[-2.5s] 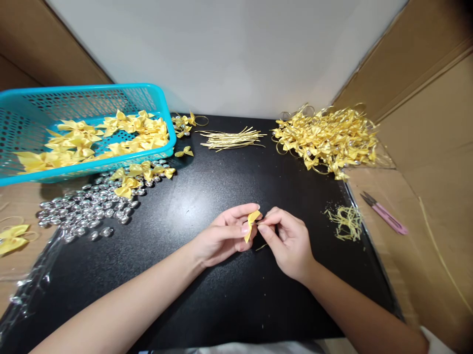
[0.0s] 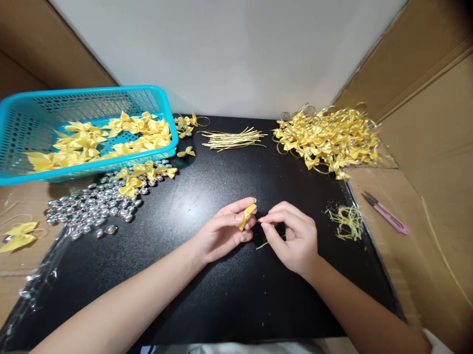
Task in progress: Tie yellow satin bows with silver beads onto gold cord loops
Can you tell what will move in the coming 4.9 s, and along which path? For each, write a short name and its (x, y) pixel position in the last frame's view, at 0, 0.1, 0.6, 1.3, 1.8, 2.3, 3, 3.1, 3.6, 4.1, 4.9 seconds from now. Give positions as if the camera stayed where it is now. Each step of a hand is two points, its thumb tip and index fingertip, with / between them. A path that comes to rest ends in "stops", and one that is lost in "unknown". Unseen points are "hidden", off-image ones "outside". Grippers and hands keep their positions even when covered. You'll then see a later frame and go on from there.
yellow satin bow: (247, 216) (248, 217) (248, 219) (250, 220) (251, 221) (254, 223) (255, 217) (254, 219) (258, 227) (256, 230) (254, 218)
gold cord with needle: (262, 245) (263, 245) (262, 245) (262, 245) (262, 245) (262, 245) (264, 244) (264, 244) (264, 246) (266, 248) (292, 245)
left hand: (248, 220)/(254, 203) (249, 221)/(254, 204) (250, 225)/(252, 205) (250, 228)/(255, 207) (252, 229)/(255, 209) (255, 229)/(258, 210) (261, 225)/(265, 202) (261, 226)/(266, 202) (262, 227)/(262, 201) (262, 223)/(251, 206) (259, 210)/(256, 194)
right hand: (265, 222)/(261, 225) (264, 223)/(260, 227) (264, 223)/(258, 228) (263, 223)/(260, 229) (258, 223)/(257, 228) (255, 224)/(257, 230) (260, 214)/(254, 211) (257, 214)/(252, 215) (261, 214)/(258, 217) (264, 212)/(263, 217) (267, 181)/(269, 176)

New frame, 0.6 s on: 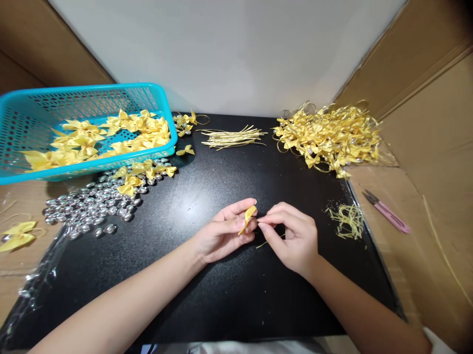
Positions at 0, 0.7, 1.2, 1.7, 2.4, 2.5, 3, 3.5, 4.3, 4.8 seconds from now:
yellow satin bow: (248, 218) (249, 220) (250, 221) (253, 222) (255, 216) (254, 218) (258, 225) (256, 229) (254, 217) (250, 184)
gold cord with needle: (262, 244) (261, 244) (262, 244) (262, 244) (264, 243) (263, 243) (264, 245) (266, 247) (292, 244) (298, 143)
left hand: (250, 224)/(252, 203) (250, 227)/(255, 205) (252, 228)/(255, 208) (255, 228)/(258, 209) (261, 224)/(265, 200) (261, 225)/(266, 200) (262, 226)/(261, 200) (262, 222)/(251, 204) (259, 209)/(256, 193) (255, 187)/(254, 172)
right hand: (264, 222)/(258, 227) (263, 222)/(259, 228) (258, 222)/(257, 227) (255, 223)/(257, 229) (260, 213)/(254, 210) (256, 213)/(252, 214) (261, 212)/(258, 216) (264, 211)/(263, 216) (266, 180)/(269, 175) unknown

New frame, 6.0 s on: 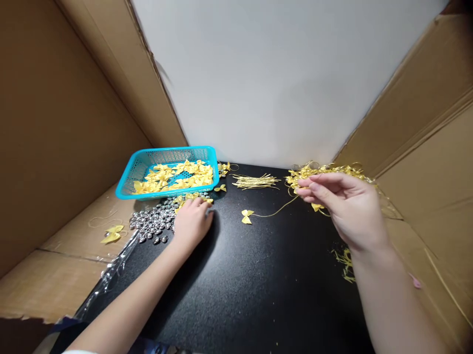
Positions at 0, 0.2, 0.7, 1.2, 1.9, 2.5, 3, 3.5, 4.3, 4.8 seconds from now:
gold cord with needle: (276, 211) (278, 212) (267, 225) (266, 224) (264, 228) (261, 228) (240, 186) (253, 230) (254, 230) (279, 203)
silver bead: hidden hidden hidden (267, 193) (265, 199) (264, 201) (253, 217) (259, 223) (259, 223) (254, 219)
silver bead: hidden hidden (204, 259) (190, 234) stops
left hand: (213, 213)/(214, 211) (182, 230)/(177, 228) (204, 229)/(203, 227) (267, 197)/(258, 185) (268, 204)/(257, 192) (265, 200)/(263, 204) (221, 165)/(222, 169) (262, 204)/(261, 207) (262, 200)/(261, 201) (248, 225)/(253, 223)
right hand: (307, 182)/(309, 179) (306, 180)/(308, 177) (278, 200)/(280, 200) (271, 205)/(273, 210) (265, 206)/(267, 212) (260, 205)/(264, 202) (252, 218)/(249, 214) (264, 200)/(255, 195) (259, 206)/(257, 206) (317, 180)/(315, 176)

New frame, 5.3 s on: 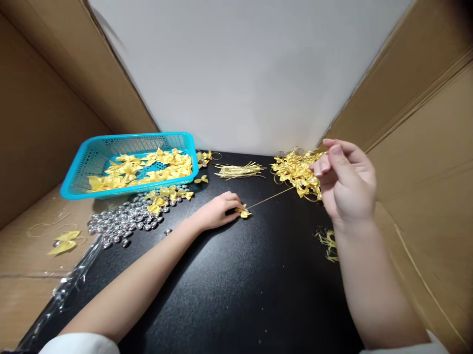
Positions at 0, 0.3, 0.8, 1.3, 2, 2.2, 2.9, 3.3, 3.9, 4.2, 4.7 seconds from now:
yellow satin bow: (245, 211) (245, 204) (242, 202) (235, 211) (241, 203) (250, 207) (252, 214) stops
gold cord with needle: (277, 195) (275, 190) (260, 203) (258, 215) (248, 222) (251, 226) stops
silver bead: hidden hidden hidden (242, 212) (240, 213) (243, 214) (252, 220) (253, 221) (253, 221) (252, 221) hidden
left hand: (241, 214)/(245, 214) (242, 205)/(244, 208) (242, 203)/(245, 201) (242, 206)/(237, 209) (244, 199)/(242, 201) (252, 210)/(250, 210) (251, 216)/(248, 218) (252, 220)/(247, 220) stops
right hand: (328, 145)/(322, 147) (314, 153)/(312, 151) (269, 186)/(270, 188) (248, 200)/(258, 211) (245, 201)/(244, 209) (253, 207)/(252, 215) (257, 220)/(262, 232) (257, 222)/(262, 232) (256, 222)/(261, 232) stops

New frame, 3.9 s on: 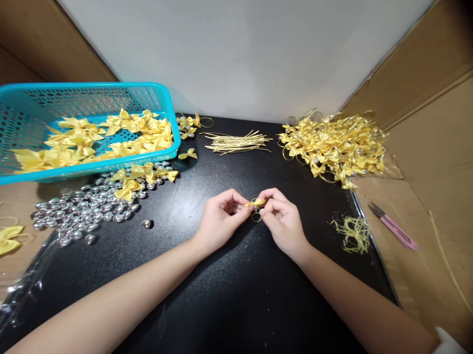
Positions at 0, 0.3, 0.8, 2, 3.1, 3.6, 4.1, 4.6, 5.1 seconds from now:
right hand: (261, 211)/(268, 224) (259, 211)/(267, 224) (259, 211)/(263, 225) (260, 211)/(261, 226) (258, 211)/(262, 227) (258, 212)/(261, 226) (258, 212)/(261, 226) (259, 210)/(260, 225) (257, 209)/(256, 221)

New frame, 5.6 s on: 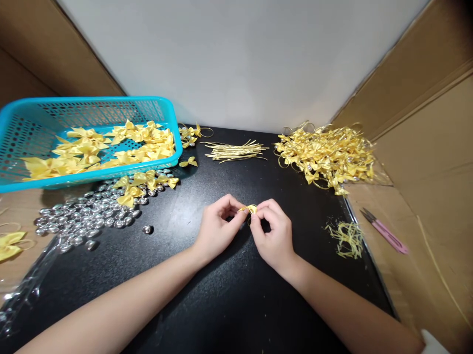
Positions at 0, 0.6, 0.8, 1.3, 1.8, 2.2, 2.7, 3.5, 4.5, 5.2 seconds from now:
yellow satin bow: (250, 208) (250, 208) (250, 204) (253, 213) (252, 205) (250, 197) (243, 195) (247, 205) (243, 207) (241, 208)
gold cord with needle: (249, 222) (249, 220) (249, 222) (250, 226) (247, 225) (258, 184) (256, 177) (274, 160) (270, 170) (269, 171)
left hand: (251, 211)/(245, 215) (249, 211)/(246, 214) (248, 209)/(245, 211) (251, 215)/(249, 218) (250, 208)/(248, 212) (242, 198)/(243, 203) (239, 197)/(244, 195) (246, 204)/(245, 209) (244, 214)/(247, 202) (248, 213)/(246, 198)
right hand: (256, 214)/(257, 229) (252, 215)/(253, 222) (254, 220)/(258, 204) (255, 211)/(253, 209) (256, 198)/(256, 202) (264, 161)/(266, 163) (290, 122)/(294, 118) (328, 86)/(333, 81) (311, 119)/(314, 125) (307, 125)/(309, 127)

